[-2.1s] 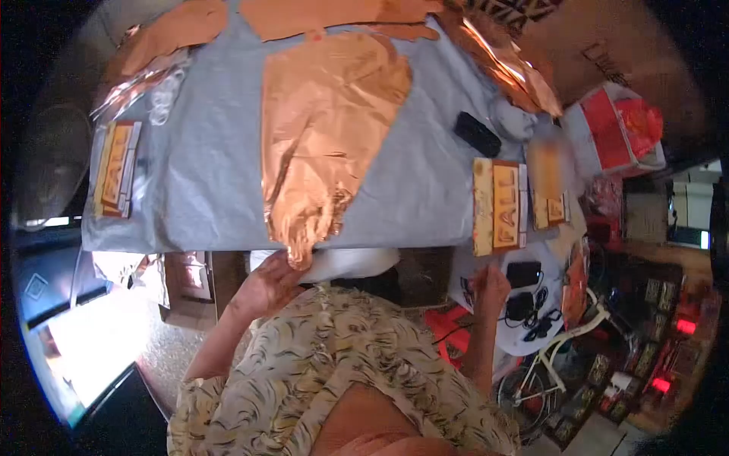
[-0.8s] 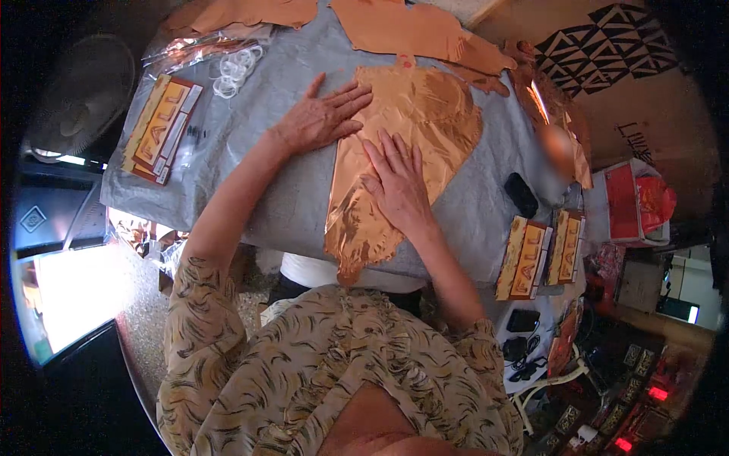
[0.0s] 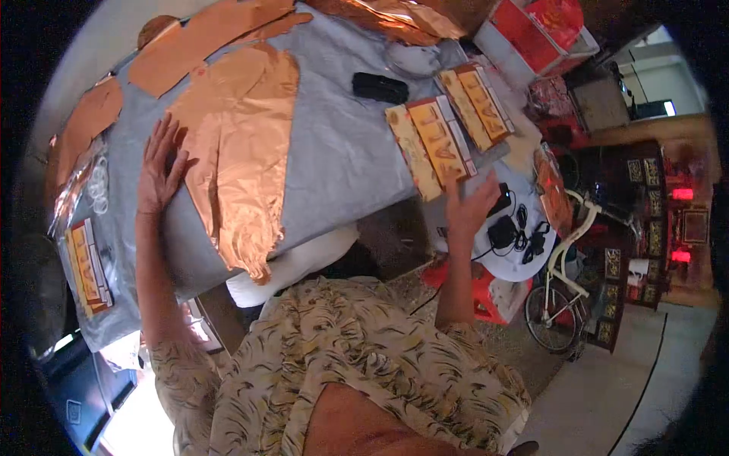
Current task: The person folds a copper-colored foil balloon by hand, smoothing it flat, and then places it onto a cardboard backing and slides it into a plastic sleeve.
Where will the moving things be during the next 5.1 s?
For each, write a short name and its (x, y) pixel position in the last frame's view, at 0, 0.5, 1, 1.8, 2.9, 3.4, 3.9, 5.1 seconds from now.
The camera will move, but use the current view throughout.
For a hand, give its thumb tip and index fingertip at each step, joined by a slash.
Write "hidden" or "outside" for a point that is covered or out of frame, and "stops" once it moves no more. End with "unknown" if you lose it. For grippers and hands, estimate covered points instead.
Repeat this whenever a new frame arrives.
yellow FALL cardboard card: (431, 145) (427, 158) (411, 175) (419, 142) stops
left hand: (183, 153)/(176, 122) (185, 152)/(179, 124) (186, 153)/(182, 127) (148, 146)/(145, 125) (183, 159)/(170, 131) (181, 167)/(166, 133) (187, 161)/(173, 131) (215, 132)/(203, 106)
right hand: (455, 175)/(487, 171) (467, 189)/(464, 184) (457, 199)/(450, 188) (474, 197)/(468, 192) (211, 194)/(194, 166) (232, 244)/(204, 234) (223, 212)/(194, 195) (229, 185)/(212, 165)

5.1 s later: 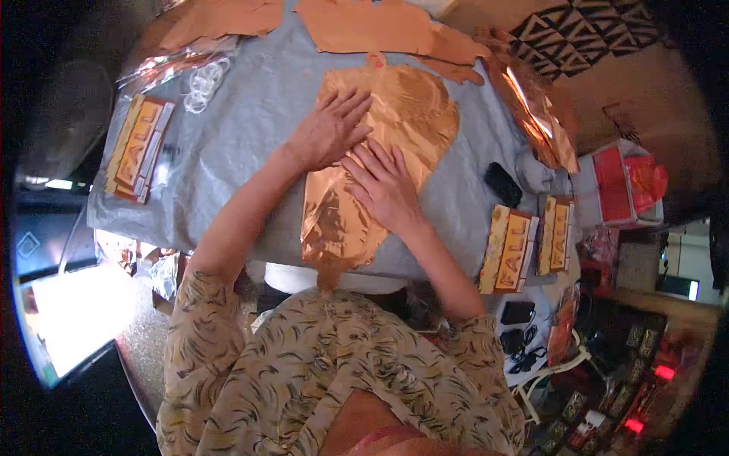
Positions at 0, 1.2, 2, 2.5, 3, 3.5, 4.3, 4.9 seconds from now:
left hand: (365, 132)/(367, 98) (362, 132)/(375, 110) (360, 135)/(375, 114) (360, 135)/(371, 112) (360, 136)/(365, 108) (334, 108)/(340, 83) (371, 141)/(375, 120) (371, 140)/(375, 116)
right hand: (350, 187)/(346, 159) (398, 48)/(410, 58) (386, 136)/(395, 103) (381, 139)/(387, 102) (382, 143)/(383, 105) (384, 143)/(384, 109) (391, 96)/(388, 77) (386, 118)/(391, 83)

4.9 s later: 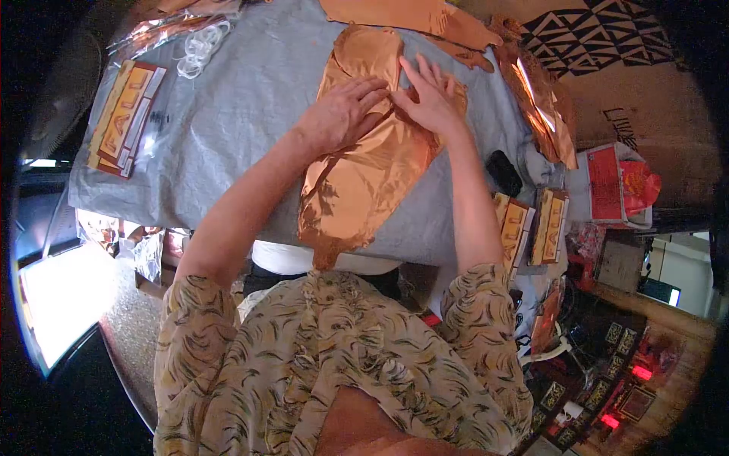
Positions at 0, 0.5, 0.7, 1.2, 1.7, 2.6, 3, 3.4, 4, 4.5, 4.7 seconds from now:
copper foil balloon: (367, 142) (368, 147) (369, 148) (372, 152) (372, 149) (361, 146) (357, 143) (357, 144) (354, 140) stops
left hand: (380, 116)/(386, 91) (382, 118)/(387, 92) (381, 116)/(387, 93) (379, 118)/(391, 99) (379, 118)/(388, 97) (380, 121)/(389, 101) (365, 122)/(387, 94) (366, 114)/(389, 81) (342, 34)/(338, 9) (398, 96)/(401, 84) (403, 91)/(403, 79)
right hand: (394, 95)/(403, 59) (393, 128)/(402, 105) (329, 206)/(331, 178) (403, 183)/(408, 179) (446, 114)/(454, 122) (399, 137)/(412, 107) (386, 130)/(397, 100) (384, 133)/(390, 104) (374, 133)/(388, 105) (370, 135)/(384, 105) (366, 146)/(382, 111)

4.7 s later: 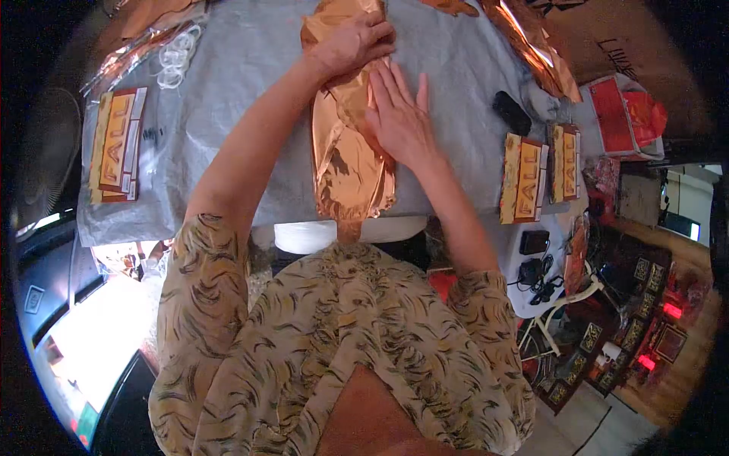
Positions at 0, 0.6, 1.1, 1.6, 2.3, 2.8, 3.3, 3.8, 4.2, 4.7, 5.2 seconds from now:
left hand: (392, 48)/(390, 36) (386, 53)/(387, 42) (391, 49)/(385, 38) (384, 54)/(386, 47) (389, 51)/(388, 42) (392, 52)/(389, 41) (388, 48)/(386, 34) (391, 49)/(388, 22) (390, 49)/(385, 18) (382, 41)/(377, 3) (315, 28)/(295, 29)
right hand: (368, 108)/(376, 71) (365, 164)/(398, 119) (385, 167)/(393, 126) (382, 175)/(387, 133) (332, 198)/(368, 150) (390, 125)/(414, 95) (334, 124)/(372, 80) (336, 84)/(375, 51) (328, 105)/(369, 58) (322, 108)/(352, 62) (333, 102)/(358, 62)

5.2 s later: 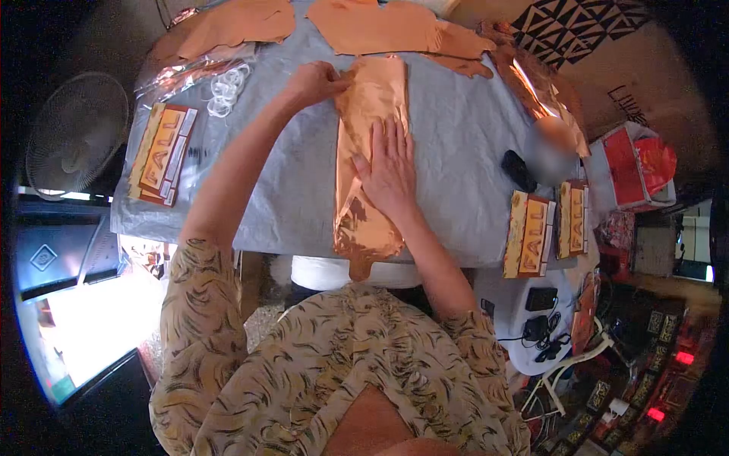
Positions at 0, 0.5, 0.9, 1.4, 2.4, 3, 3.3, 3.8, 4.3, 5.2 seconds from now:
left hand: (347, 85)/(331, 84) (355, 68)/(360, 70) (370, 69)/(372, 61) (370, 67)/(373, 55) (404, 106)/(412, 77) (395, 90)/(412, 61) (397, 114)/(412, 85) (398, 114)/(412, 86) (401, 131)/(409, 85) (402, 134)/(412, 86)
right hand: (356, 155)/(381, 120) (370, 151)/(395, 117) (380, 152)/(389, 114) (381, 154)/(387, 113) (352, 159)/(366, 126) (352, 160)/(366, 127) (352, 158)/(366, 124) (347, 180)/(347, 148) (382, 261)/(366, 240) (438, 234)/(433, 238)

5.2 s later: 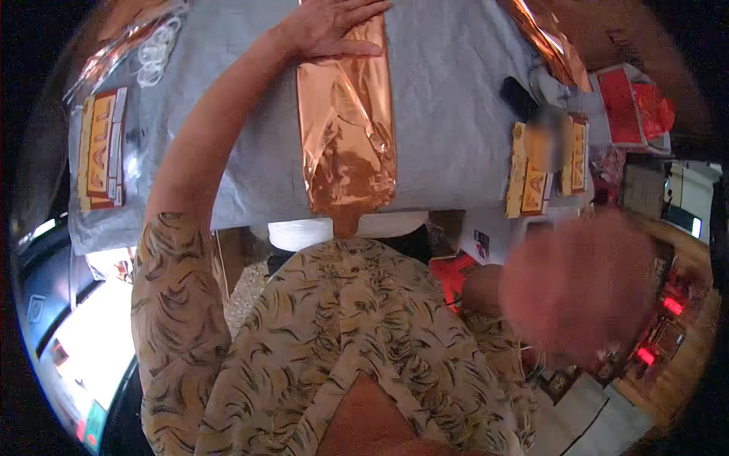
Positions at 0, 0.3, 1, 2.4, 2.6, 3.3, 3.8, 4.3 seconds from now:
copper foil balloon: (346, 100) (346, 98) (344, 93) (348, 99) (348, 99) (353, 12) (340, 17) (332, 27)
left hand: (381, 58)/(388, 2) (383, 57)/outside (372, 52)/outside (310, 117)/(364, 80) (303, 125)/(358, 80) (318, 25)/(318, 21) (318, 34)/(316, 41) (301, 75)/(289, 72)
right hand: (470, 218)/(462, 224) (512, 338)/(504, 343) (420, 75)/(393, 64) (396, 84)/(371, 76) (396, 84)/(370, 77) (381, 70)/(389, 60) (376, 67)/(389, 64) (372, 60)/(386, 67)

